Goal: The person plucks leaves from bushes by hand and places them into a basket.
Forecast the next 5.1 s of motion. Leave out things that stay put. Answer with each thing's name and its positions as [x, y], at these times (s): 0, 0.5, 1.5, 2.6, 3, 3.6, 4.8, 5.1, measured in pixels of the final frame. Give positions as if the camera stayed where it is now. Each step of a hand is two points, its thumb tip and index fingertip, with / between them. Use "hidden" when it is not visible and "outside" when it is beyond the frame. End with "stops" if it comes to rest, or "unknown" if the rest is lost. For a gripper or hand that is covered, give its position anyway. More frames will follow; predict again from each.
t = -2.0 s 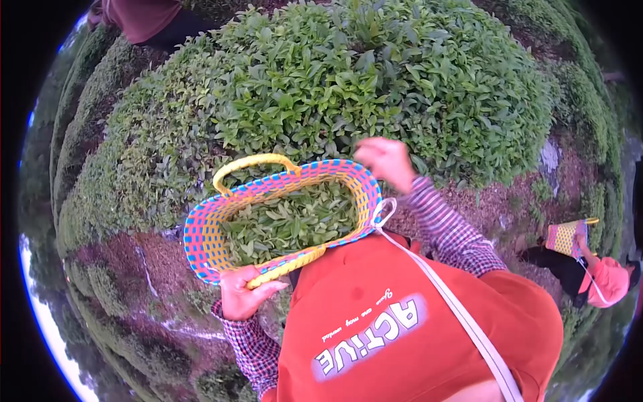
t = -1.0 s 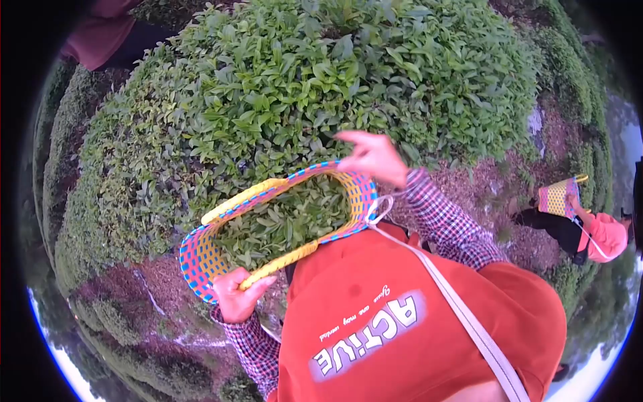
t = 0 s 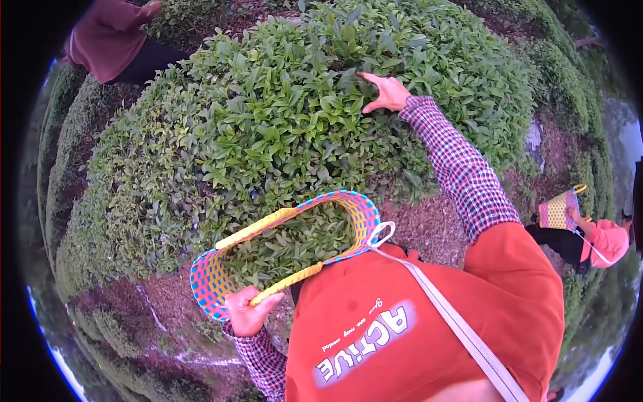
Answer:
colorful woven basket with yellow handles: [285, 251] [285, 250] [283, 252] [277, 236] [285, 245] [279, 253] [267, 255] [274, 256]
green tea shoot: hidden hidden hidden [350, 112] [375, 135] hidden hidden hidden
green tea shoot: hidden hidden hidden hidden hidden hidden [321, 105] [329, 232]
left hand: [278, 294]/[258, 308] [274, 290]/[261, 302] [281, 287]/[262, 301] [271, 268]/[259, 281] [280, 280]/[266, 292] [280, 287]/[264, 299] [278, 282]/[263, 294] [280, 281]/[263, 294]
right hand: [365, 105]/[362, 69] [393, 76]/[392, 79] [335, 128]/[345, 89] [332, 112]/[335, 114] [365, 121]/[363, 130] [354, 123]/[368, 100] [318, 113]/[318, 114] [336, 212]/[324, 192]

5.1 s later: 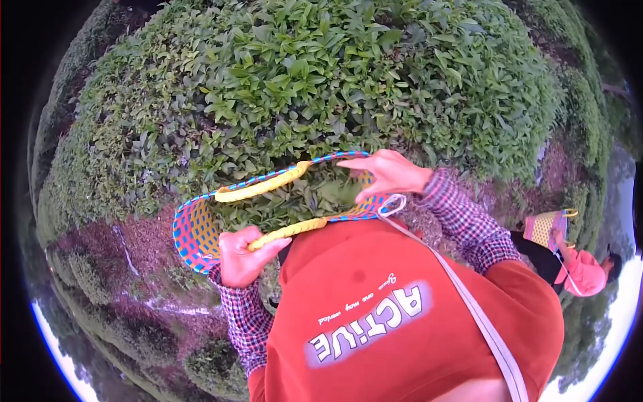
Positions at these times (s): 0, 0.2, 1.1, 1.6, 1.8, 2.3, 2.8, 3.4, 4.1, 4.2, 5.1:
long tea sprig with large leaves: hidden hidden hidden [407, 42] [413, 41] [342, 144] [295, 135] [309, 114] [327, 146] [312, 154] hidden
left hand: [284, 239]/[262, 252] [285, 241]/[262, 254] [281, 241]/[264, 249] [283, 238]/[264, 247] [281, 231]/[263, 243] [282, 227]/[262, 241] [275, 242]/[257, 252] [266, 183]/[260, 166] [289, 186]/[290, 192] [289, 186]/[284, 192] [279, 289]/[254, 273]
right hand: [360, 170]/[350, 146] [363, 98]/[373, 64] [343, 49]/[347, 31] [399, 40]/[395, 41] [415, 41]/[406, 40] [364, 148]/[357, 132] [324, 117]/[328, 112] [316, 125]/[298, 115] [295, 154]/[297, 146] [300, 162]/[305, 148] [317, 76]/[323, 63]

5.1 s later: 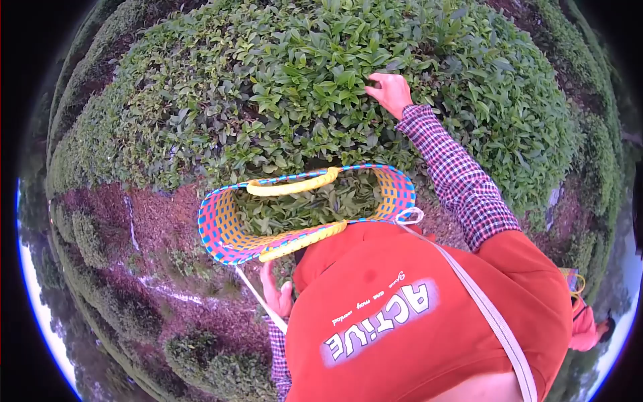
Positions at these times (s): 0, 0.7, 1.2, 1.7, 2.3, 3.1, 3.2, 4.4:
colorful woven basket with yellow handles: [306, 211] [301, 206] [305, 205] [293, 214] [293, 214] [293, 214] [293, 214] [298, 206]
leafy tea sprig: hidden hidden [440, 47] [360, 115] [318, 162] hidden hidden hidden
left hand: [292, 281]/[268, 262] [277, 234]/[263, 233] [251, 223]/[266, 230] [238, 213]/[238, 196] [290, 222]/[288, 239] [285, 288]/[279, 291] [293, 282]/[285, 284] [304, 244]/[297, 242]
right hand: [363, 89]/[369, 79] [357, 71]/[361, 55] [430, 49]/[424, 56] [369, 103]/[355, 111] [343, 121]/[322, 131] [374, 185]/[365, 169] [372, 168]/[364, 143] [372, 164]/[369, 153]

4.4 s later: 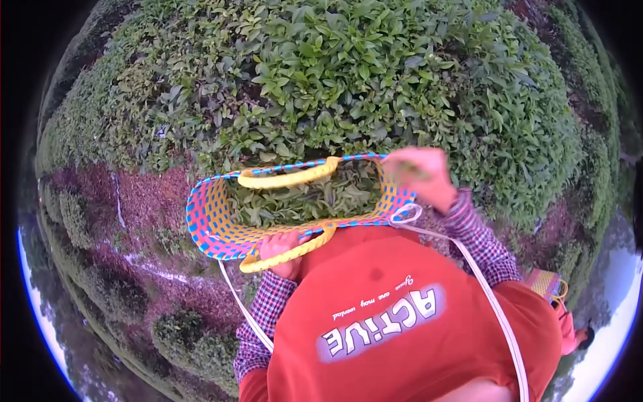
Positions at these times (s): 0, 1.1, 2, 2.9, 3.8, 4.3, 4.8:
colorful woven basket with yellow handles: [300, 204] [288, 191] [289, 190] [283, 194] [284, 192] [287, 190] [288, 196]
green tea shoot: hidden hidden hidden hidden [323, 30] outside hidden
left hand: [302, 240]/[294, 239] [288, 237]/[280, 231] [292, 229]/[282, 233] [291, 230]/[282, 229] [294, 224]/[289, 227] [293, 227]/[287, 230] [295, 231]/[287, 233]
right hand: [387, 170]/[384, 155] [378, 53]/[388, 40] [417, 21]/[412, 25] [371, 25]/[377, 24] [325, 39]/[344, 33] outside [356, 85]/[357, 59]

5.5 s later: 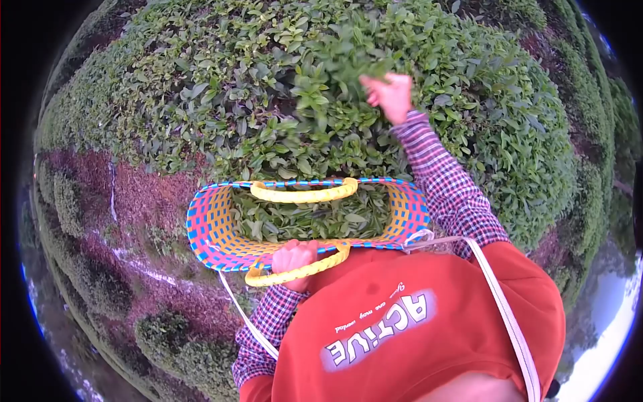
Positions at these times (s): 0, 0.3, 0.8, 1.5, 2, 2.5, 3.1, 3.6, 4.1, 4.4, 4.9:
green tea shoot: [373, 73] [470, 45] hidden hidden hidden hidden hidden hidden hidden hidden hidden
green tea shoot: hidden hidden hidden hidden hidden hidden hidden [324, 65] [412, 175] hidden hidden
right hand: [367, 78]/[367, 75] [454, 44]/[443, 41] [369, 139]/[371, 101] [390, 211]/[384, 192] [299, 109]/[285, 75] [317, 81]/[314, 78] [346, 104]/[357, 65] [316, 69]/[320, 65] [397, 183]/[390, 175] [368, 91]/[378, 59] [341, 50]/[347, 43]

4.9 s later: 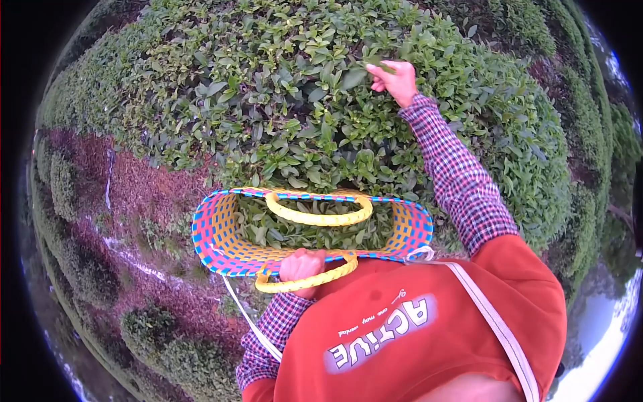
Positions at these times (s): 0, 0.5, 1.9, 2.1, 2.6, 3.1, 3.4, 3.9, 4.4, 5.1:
green tea shoot: [382, 66] [452, 176] hidden hidden hidden hidden hidden hidden hidden hidden
green tea shoot: hidden hidden hidden hidden hidden hidden [346, 9] [390, 13] hidden hidden
left hand: [318, 258]/[315, 261] [325, 259]/[317, 261] [330, 255]/[318, 256] [326, 256]/[319, 258] [326, 260]/[319, 262] [318, 248]/[311, 250] [317, 246]/[310, 248] [317, 252]/[310, 254] [319, 257]/[314, 262] [319, 258]/[316, 261]
right hand: [367, 67]/[371, 60] [444, 183]/[436, 179] [373, 41]/[381, 34] [396, 29]/[397, 27] [420, 128]/[416, 130] [341, 16]/[350, 5] [346, 9]/[345, 10] [388, 13]/[389, 17] [385, 164]/[384, 148] [410, 84]/[400, 81]

